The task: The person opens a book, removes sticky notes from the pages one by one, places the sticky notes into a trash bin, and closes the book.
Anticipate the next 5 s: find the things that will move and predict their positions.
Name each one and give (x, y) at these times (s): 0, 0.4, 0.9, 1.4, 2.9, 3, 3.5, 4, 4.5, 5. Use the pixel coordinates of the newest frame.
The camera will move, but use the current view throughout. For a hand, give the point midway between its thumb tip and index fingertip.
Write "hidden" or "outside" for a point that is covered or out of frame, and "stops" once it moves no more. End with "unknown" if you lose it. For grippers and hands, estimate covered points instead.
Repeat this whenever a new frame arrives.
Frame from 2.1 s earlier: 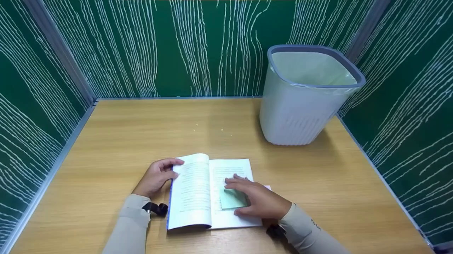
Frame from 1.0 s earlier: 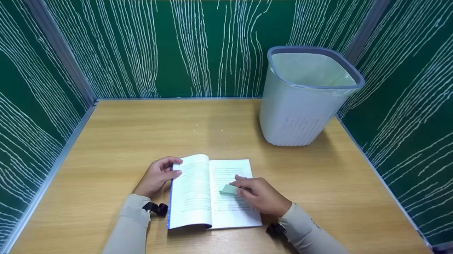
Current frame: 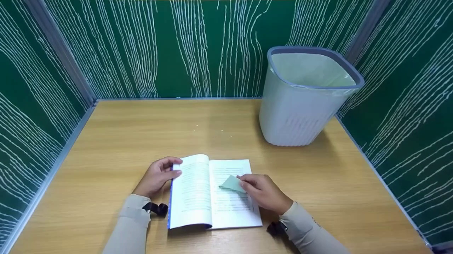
green square sticky note: (231, 184) (233, 183) (236, 179) (240, 175) (257, 160) (259, 159) (265, 150) (278, 131) (287, 118) (289, 111)
right hand: (246, 182) (248, 180) (251, 178) (254, 173) (268, 160) (270, 159) (280, 149) (293, 133) (305, 122) (311, 114)

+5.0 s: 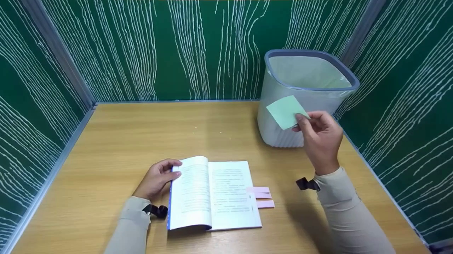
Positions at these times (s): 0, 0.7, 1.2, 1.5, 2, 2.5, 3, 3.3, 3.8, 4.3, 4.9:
green square sticky note: (287, 112) (306, 92) (320, 78) (317, 76) (324, 62) (326, 60) (325, 60) (325, 60) (323, 59) hidden hidden
right hand: (308, 115) (326, 96) (343, 87) (343, 82) (345, 70) (345, 68) (344, 69) (343, 68) (341, 67) (341, 67) (312, 103)

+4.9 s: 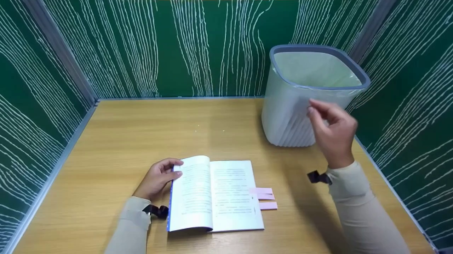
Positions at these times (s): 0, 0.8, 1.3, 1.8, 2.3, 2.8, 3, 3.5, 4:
right hand: (319, 104) (281, 165) (274, 177) (273, 181) (274, 182) (274, 183) (275, 183) (273, 185) (273, 188)

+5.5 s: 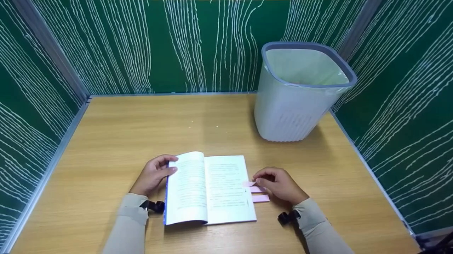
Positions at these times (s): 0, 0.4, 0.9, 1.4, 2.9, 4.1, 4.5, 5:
pink sticky tab: (250, 184) (252, 177) (252, 176) (256, 170) (280, 129) (300, 86) (308, 74) (311, 71)
right hand: (264, 178) (268, 174) (270, 173) (275, 168) (302, 130) (321, 89) (329, 78) (331, 73)

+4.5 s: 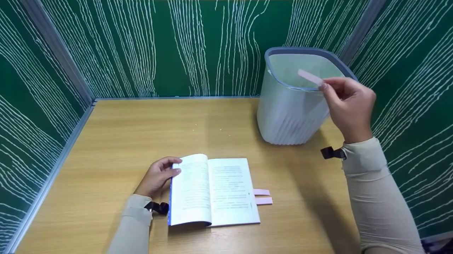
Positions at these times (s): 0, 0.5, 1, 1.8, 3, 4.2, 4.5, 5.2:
right hand: (332, 81) (333, 77) (334, 75) (332, 76) (276, 164) (265, 186) (265, 184) (229, 201)

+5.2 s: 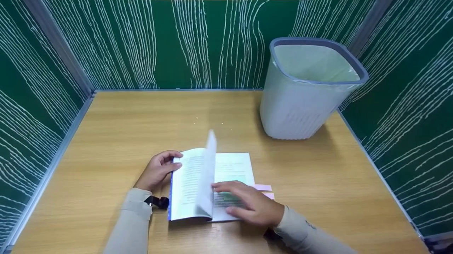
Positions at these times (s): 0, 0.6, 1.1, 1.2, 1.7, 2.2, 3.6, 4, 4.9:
green square sticky note: (234, 186) (234, 186) (234, 186) (234, 186) (232, 187) (235, 181) (248, 148) (253, 139) (271, 111)
right hand: (231, 198) (216, 209) (233, 197) (235, 195) (243, 188) (250, 176) (267, 146) (273, 136) (292, 112)

